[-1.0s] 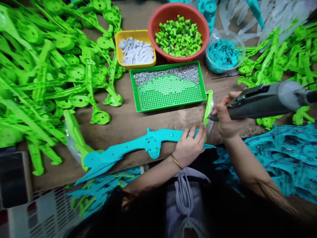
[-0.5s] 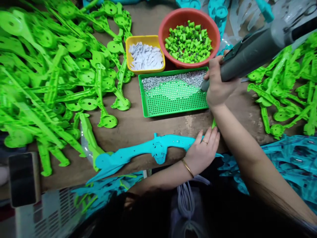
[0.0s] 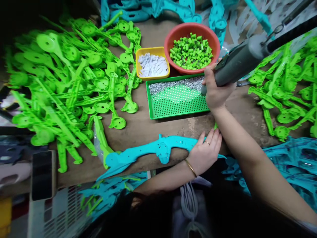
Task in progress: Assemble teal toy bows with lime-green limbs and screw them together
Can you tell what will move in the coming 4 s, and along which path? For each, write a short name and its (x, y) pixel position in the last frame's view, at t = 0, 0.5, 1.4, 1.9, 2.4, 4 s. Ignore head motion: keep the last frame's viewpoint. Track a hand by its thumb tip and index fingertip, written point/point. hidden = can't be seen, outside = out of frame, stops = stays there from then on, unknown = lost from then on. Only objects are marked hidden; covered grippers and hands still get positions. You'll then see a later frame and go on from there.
teal toy bow with lime-green limbs: (163, 147) (163, 148) (163, 147) (163, 148) (164, 150) (178, 199)
grey electric screwdriver: (239, 62) (244, 64) (287, 73) (273, 73) (285, 78) (306, 52)
left hand: (218, 152)/(221, 135) (218, 153)/(222, 135) (217, 154)/(221, 135) (217, 153)/(221, 135) (206, 158)/(210, 139) (101, 237)/(77, 233)
right hand: (207, 68)/(211, 65) (214, 67)/(217, 68) (258, 73)/(258, 76) (243, 75)/(246, 75) (251, 91)/(259, 73) (176, 222)/(161, 222)

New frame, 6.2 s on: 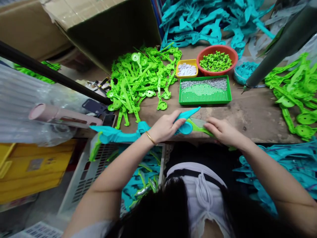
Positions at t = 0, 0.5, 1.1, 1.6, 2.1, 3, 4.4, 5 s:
teal toy bow with lime-green limbs: (143, 131) (151, 110) (154, 115) (161, 107) (171, 104) (197, 118) (216, 112) (202, 112)
left hand: (185, 121)/(184, 116) (200, 123)/(199, 113) (213, 129)/(207, 120) (211, 126)/(206, 119) (217, 125)/(213, 119) (186, 120)/(186, 116) (159, 126)/(156, 120) (152, 128)/(148, 123)
right hand: (203, 127)/(205, 131) (226, 118)/(224, 123) (230, 130)/(232, 117) (248, 124)/(252, 119) (253, 129)/(258, 120) (211, 125)/(211, 112) (161, 124)/(166, 122) (152, 124)/(155, 127)

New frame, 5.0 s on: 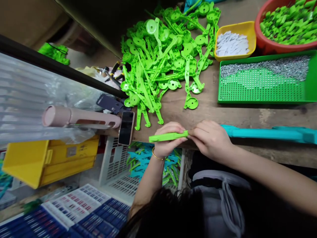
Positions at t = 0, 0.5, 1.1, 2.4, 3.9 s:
teal toy bow with lime-green limbs: (300, 135) (303, 137) (287, 133) (249, 134) (246, 131)
left hand: (188, 139)/(185, 134) (189, 141)/(188, 137) (193, 145)/(191, 136) (192, 153)/(191, 141) (193, 149)/(191, 140)
right hand: (189, 135)/(190, 137) (189, 139)/(190, 138) (194, 138)/(191, 135) (198, 148)/(193, 146) (196, 145)/(190, 139)

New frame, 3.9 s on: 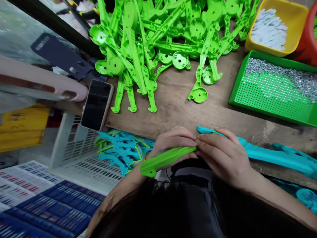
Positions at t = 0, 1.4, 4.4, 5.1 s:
teal toy bow with lime-green limbs: (290, 161) outside (225, 145) (284, 165)
left hand: (198, 159)/(199, 148) (209, 157)/(193, 146) (188, 158)/(191, 150) (188, 152)/(190, 146)
right hand: (201, 153)/(196, 146) (257, 159)/(262, 152) (243, 164)/(225, 155) (245, 189)/(223, 166)

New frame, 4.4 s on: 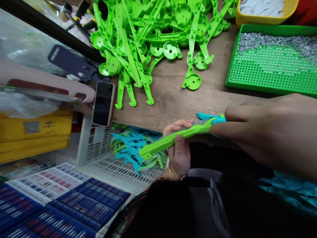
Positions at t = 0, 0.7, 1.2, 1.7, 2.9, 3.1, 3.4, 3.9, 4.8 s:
teal toy bow with lime-green limbs: (215, 122) (277, 132) (277, 132) (254, 131) outside outside outside (239, 139) (225, 141)
thin metal pick tool: hidden (207, 141) (204, 142) hidden (231, 97) stops
left hand: (178, 137)/(182, 131) (178, 131)/(182, 127) (178, 131)/(182, 127) (192, 130)/(188, 125) (201, 145)/(201, 130) (201, 140)/(199, 131) (189, 140)/(186, 124) (159, 135)/(156, 126) (162, 140)/(160, 136)
right hand: (228, 133)/(217, 132) (239, 164)/(215, 143) (238, 169)/(215, 146) unknown

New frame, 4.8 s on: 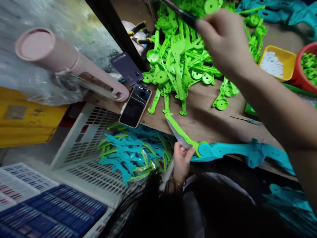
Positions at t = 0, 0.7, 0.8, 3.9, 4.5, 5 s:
teal toy bow with lime-green limbs: (254, 153) (258, 154) (260, 156) (226, 144) (295, 150) (287, 145)
small hammer with black handle: (186, 16) (217, 150) (214, 152) hidden hidden hidden
left hand: (194, 147)/(186, 144) (196, 149)/(187, 148) (198, 146)/(189, 147) (202, 145)/(194, 136) (192, 153)/(192, 146) (195, 147)/(195, 146)
right hand: (207, 23)/(201, 48) (236, 168)/(226, 153) (230, 168)/(220, 154) unknown

